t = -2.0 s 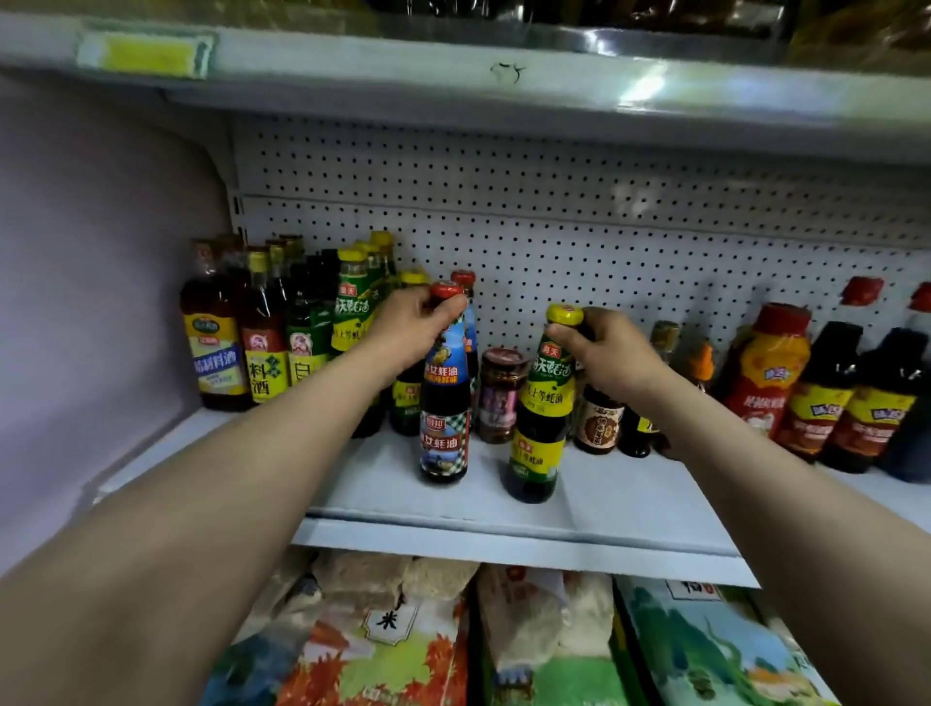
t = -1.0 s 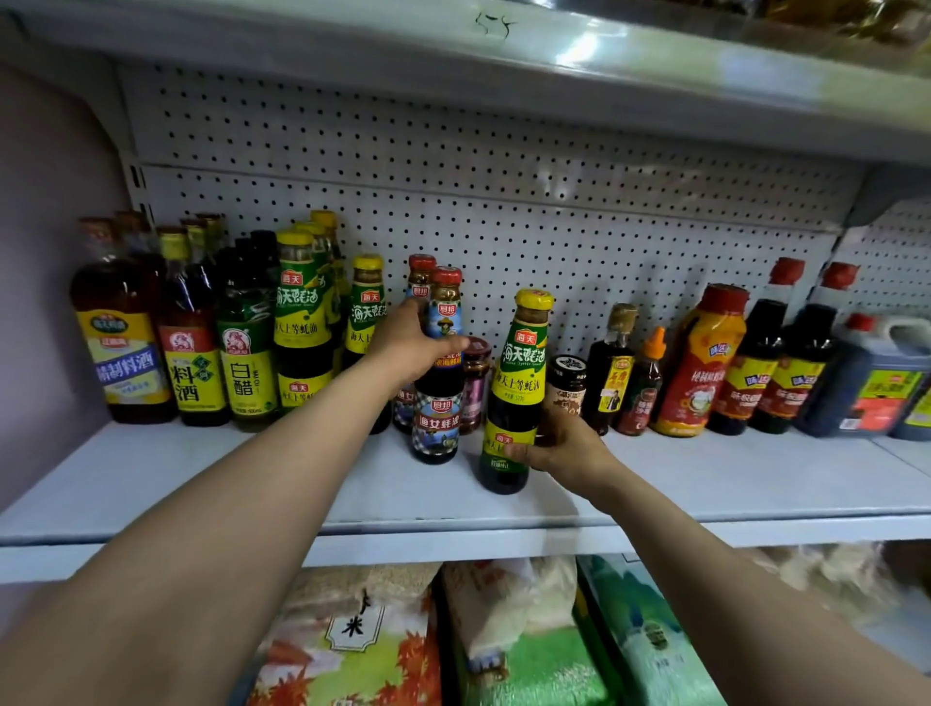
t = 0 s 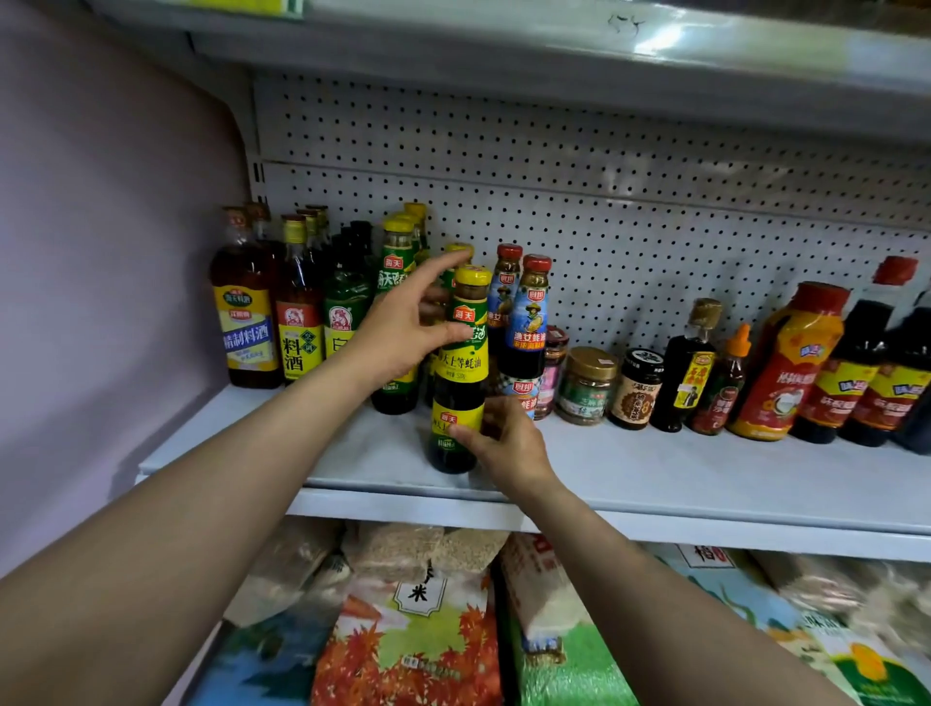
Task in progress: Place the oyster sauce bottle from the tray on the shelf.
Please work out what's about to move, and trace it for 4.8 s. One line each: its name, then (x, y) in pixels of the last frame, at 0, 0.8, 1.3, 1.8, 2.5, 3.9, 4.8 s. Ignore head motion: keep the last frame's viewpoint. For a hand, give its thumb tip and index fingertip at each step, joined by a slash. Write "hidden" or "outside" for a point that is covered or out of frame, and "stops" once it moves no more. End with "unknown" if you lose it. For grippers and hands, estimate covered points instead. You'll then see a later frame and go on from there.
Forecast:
yellow-capped oyster sauce bottle with green label: (460, 374) (445, 359) (445, 349) (445, 344) stops
red-capped oyster sauce bottle with blue label: (525, 346) (525, 346) (525, 346) (525, 346) (525, 341) (495, 337) (494, 330)
left hand: (468, 335)/(468, 255) (457, 319)/(453, 254) (457, 312)/(448, 251) (458, 305)/(447, 244) (459, 295)/(450, 231) (504, 309)/(502, 241) (431, 366)/(430, 301)
right hand: (449, 429)/(476, 407) (438, 411)/(459, 392) (440, 398)/(459, 380) (443, 390)/(463, 373) (486, 389)/(489, 394) (492, 396)/(507, 396) (484, 409)/(513, 406)

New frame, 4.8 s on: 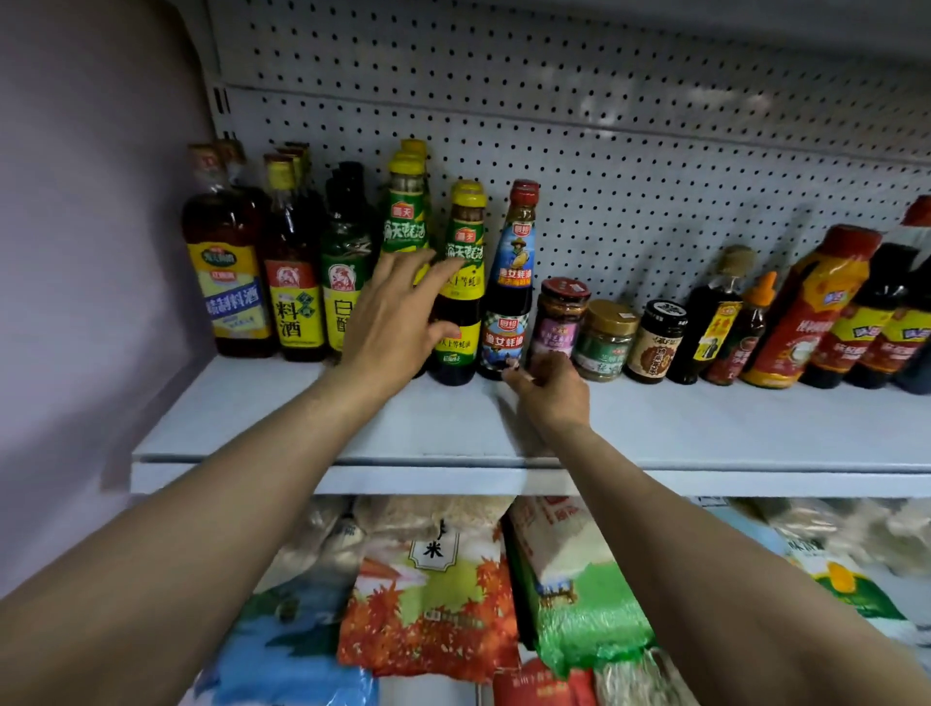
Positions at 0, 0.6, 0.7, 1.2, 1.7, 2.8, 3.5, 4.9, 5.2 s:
left hand: (454, 330)/(450, 256) (375, 594)/(359, 510) (364, 674)/(341, 573) outside outside outside outside outside outside
right hand: (505, 371)/(532, 366) (504, 548)/(494, 484) (502, 599)/(489, 526) outside/(375, 683) outside outside outside outside outside

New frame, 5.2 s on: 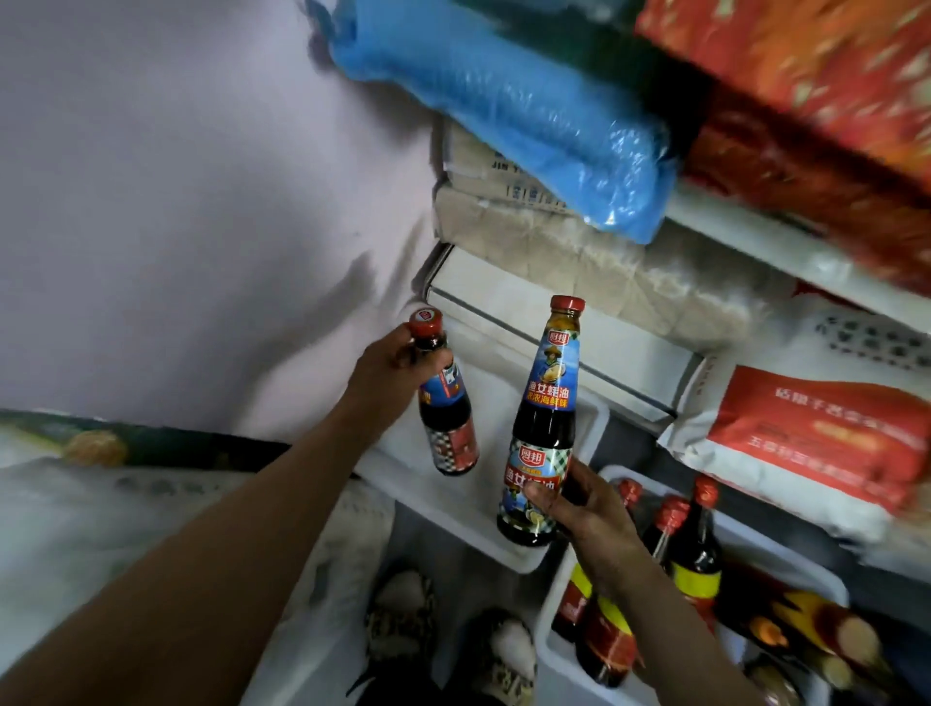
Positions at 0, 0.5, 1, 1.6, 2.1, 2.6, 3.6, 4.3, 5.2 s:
red-capped oyster sauce bottle with blue label: (442, 395) (748, 191) hidden hidden hidden hidden hidden hidden hidden

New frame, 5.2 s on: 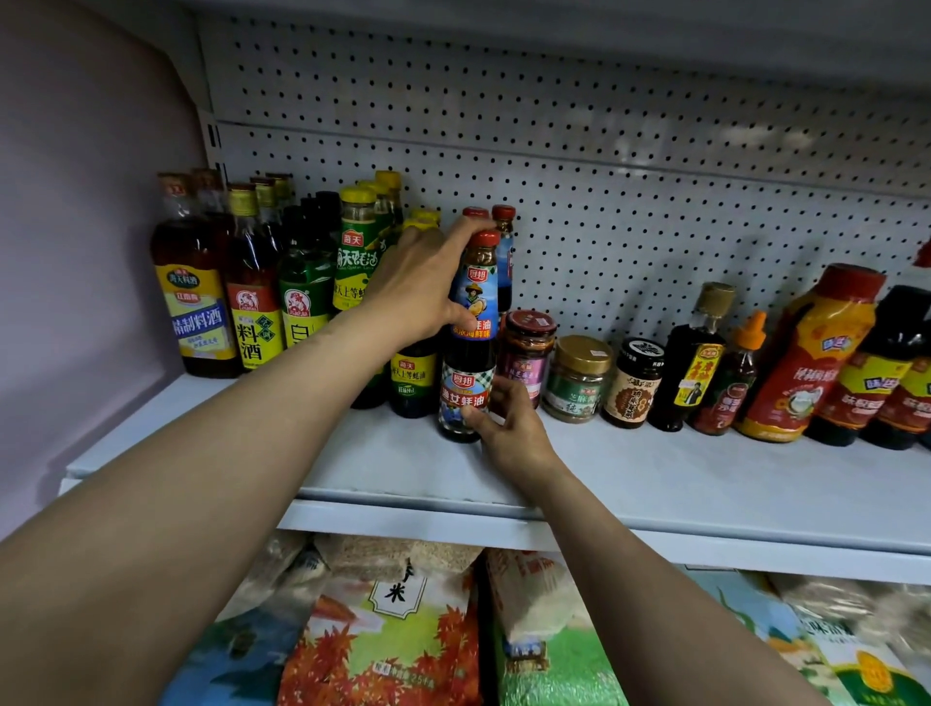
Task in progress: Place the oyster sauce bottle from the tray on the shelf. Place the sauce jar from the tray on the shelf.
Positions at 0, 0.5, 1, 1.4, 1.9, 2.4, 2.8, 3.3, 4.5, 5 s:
red-capped oyster sauce bottle with blue label: (502, 277) (502, 277) (502, 277) (502, 277) (512, 271) (503, 268) (485, 264) (488, 261) (470, 200) hidden
red-capped oyster sauce bottle with blue label: (471, 339) (471, 333) (476, 334) (479, 335) (485, 333) (483, 334) (479, 335) (484, 332) (464, 334) (488, 360)
left hand: (474, 326)/(481, 220) (474, 319)/(476, 205) (480, 388)/(439, 381) (479, 391)/(439, 375) (474, 397)/(442, 371) (473, 402)/(437, 369) (470, 406)/(435, 370) (473, 401)/(441, 366) (477, 412)/(432, 397) outside/(453, 655)
right hand: (465, 411)/(485, 382) (466, 406)/(486, 378) (544, 275)/(555, 265) (534, 222)/(544, 219) (495, 201)/(504, 205) (482, 201)/(484, 207) (460, 202)/(459, 205) (477, 175)/(465, 201) (557, 401)/(579, 365) outside/(611, 615)

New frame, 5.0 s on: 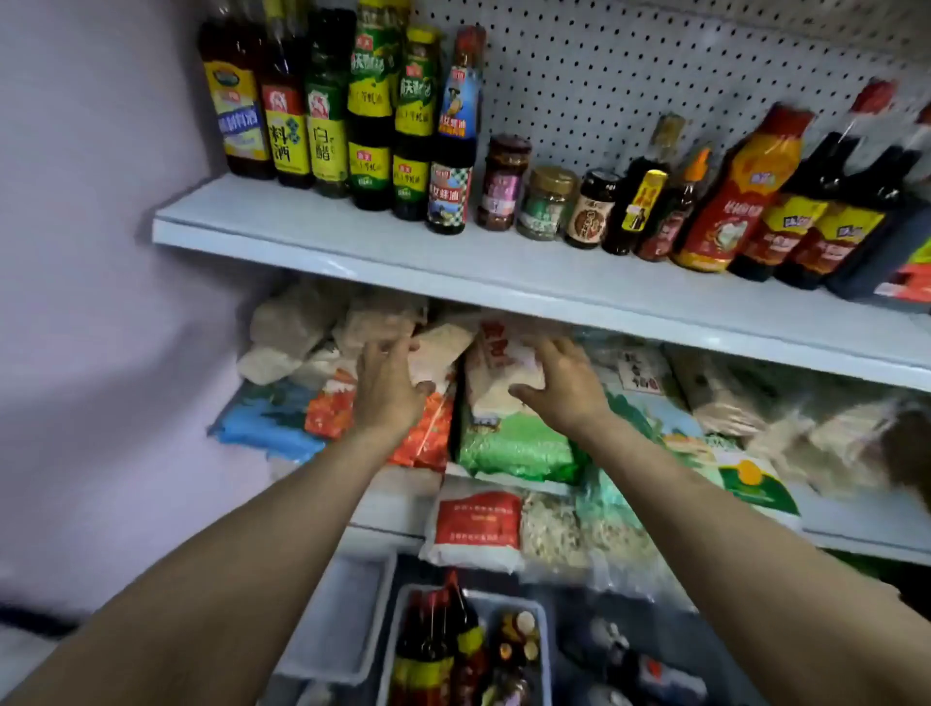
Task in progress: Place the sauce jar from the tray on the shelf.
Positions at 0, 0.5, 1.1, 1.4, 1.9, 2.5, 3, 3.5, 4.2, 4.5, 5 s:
sauce jar with purple label: hidden outside outside outside outside outside outside (502, 700) (506, 705) outside (514, 699)
left hand: (434, 386)/(418, 349) (451, 591)/(428, 552) outside/(455, 673) outside/(475, 701) (497, 695)/(494, 692) (488, 694)/(487, 702) (478, 683)/(477, 686) (466, 684)/(455, 665) outside/(467, 683) (481, 701)/(463, 676) (486, 688)/(471, 668)
right hand: (513, 387)/(527, 338) (538, 596)/(549, 549) outside/(568, 701) outside outside/(518, 703) outside/(499, 692) (495, 705)/(492, 686) (505, 700)/(502, 680) outside/(507, 687) outside/(507, 687) (520, 700)/(516, 679)

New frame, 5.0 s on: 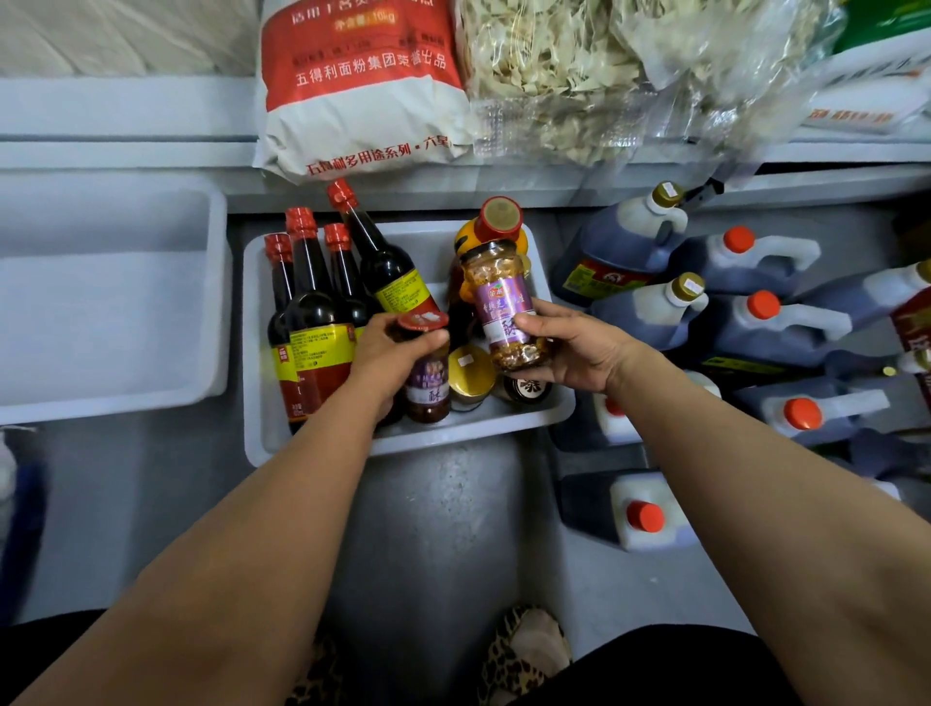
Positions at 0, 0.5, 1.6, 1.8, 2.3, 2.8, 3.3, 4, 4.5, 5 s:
sauce jar with purple label: (505, 304) (512, 249) outside hidden hidden hidden hidden hidden hidden hidden
sauce jar with purple label: (425, 368) (417, 280) outside hidden hidden hidden hidden hidden hidden hidden
left hand: (446, 334)/(413, 317) (397, 203)/(435, 248) outside/(367, 44) unknown
right hand: (515, 325)/(499, 308) (526, 274)/(497, 255) outside/(490, 107) unknown

